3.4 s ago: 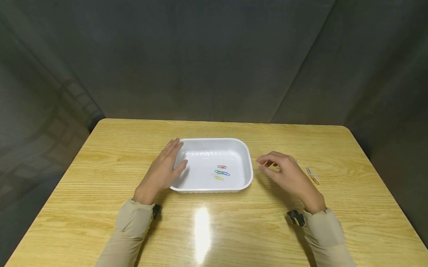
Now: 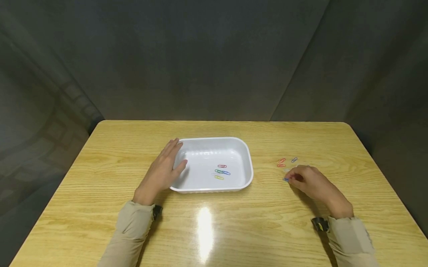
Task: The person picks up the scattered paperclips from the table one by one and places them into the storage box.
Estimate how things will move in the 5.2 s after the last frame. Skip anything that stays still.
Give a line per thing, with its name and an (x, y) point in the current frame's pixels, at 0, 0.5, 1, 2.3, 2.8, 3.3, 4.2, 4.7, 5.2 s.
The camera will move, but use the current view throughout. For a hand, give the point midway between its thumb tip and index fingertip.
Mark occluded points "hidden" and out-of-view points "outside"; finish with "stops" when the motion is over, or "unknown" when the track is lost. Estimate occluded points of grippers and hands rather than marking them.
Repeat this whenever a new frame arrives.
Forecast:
blue paperclip: (286, 179) (279, 173) (269, 171) (238, 165) (228, 167) (225, 172) stops
right hand: (292, 182) (283, 176) (273, 173) (243, 167) (232, 170) (228, 173) (226, 175) (226, 175) (226, 171)

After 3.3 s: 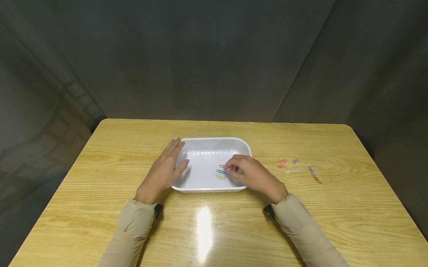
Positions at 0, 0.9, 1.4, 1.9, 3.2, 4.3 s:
right hand: (229, 173) (227, 175) (227, 175) (227, 171) (256, 163) (280, 171)

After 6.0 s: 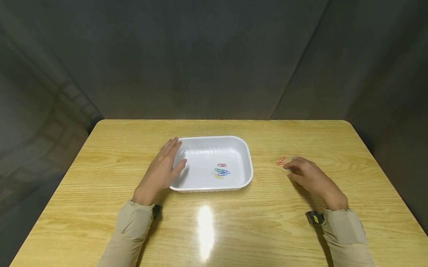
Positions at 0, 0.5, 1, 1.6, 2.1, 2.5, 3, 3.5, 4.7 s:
white paperclip: (287, 171) (286, 172) (286, 173) (284, 175) (283, 173) (282, 171) (281, 169) (275, 165) (251, 155)
right hand: (290, 173) (290, 174) (291, 175) (290, 177) (288, 176) (287, 174) (285, 172) (280, 167) (254, 156)

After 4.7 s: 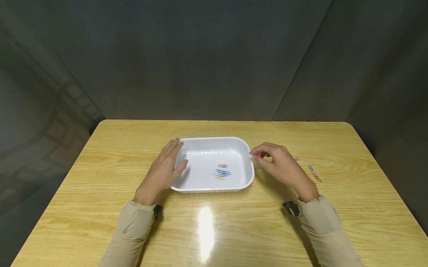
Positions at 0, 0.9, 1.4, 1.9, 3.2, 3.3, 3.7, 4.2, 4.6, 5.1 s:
white paperclip: (252, 156) (227, 162) (222, 166) (220, 169) hidden hidden hidden hidden hidden hidden
right hand: (255, 157) (231, 163) (225, 167) (224, 168) (227, 162) (229, 161) (238, 157) (252, 155) (263, 156) (274, 162)

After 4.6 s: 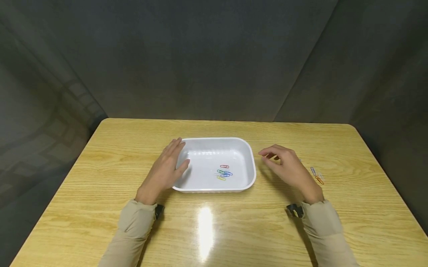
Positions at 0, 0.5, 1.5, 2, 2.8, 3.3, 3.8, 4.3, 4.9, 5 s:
right hand: (265, 158) (276, 163) (287, 170) (288, 174) (287, 176) (287, 174) stops

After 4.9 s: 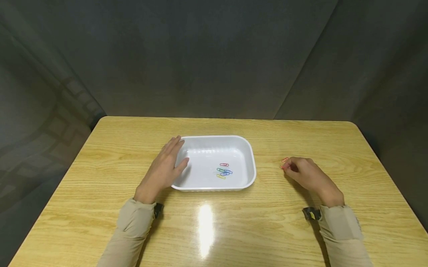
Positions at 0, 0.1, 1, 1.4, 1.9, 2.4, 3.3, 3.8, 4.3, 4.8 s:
pinkish-red paperclip: (284, 168) (284, 168) (276, 165) (273, 162) (262, 157) (245, 154) (225, 157) (221, 158) (221, 160) (224, 161)
right hand: (288, 171) (289, 171) (281, 167) (277, 165) (266, 159) (249, 156) (230, 158) stops

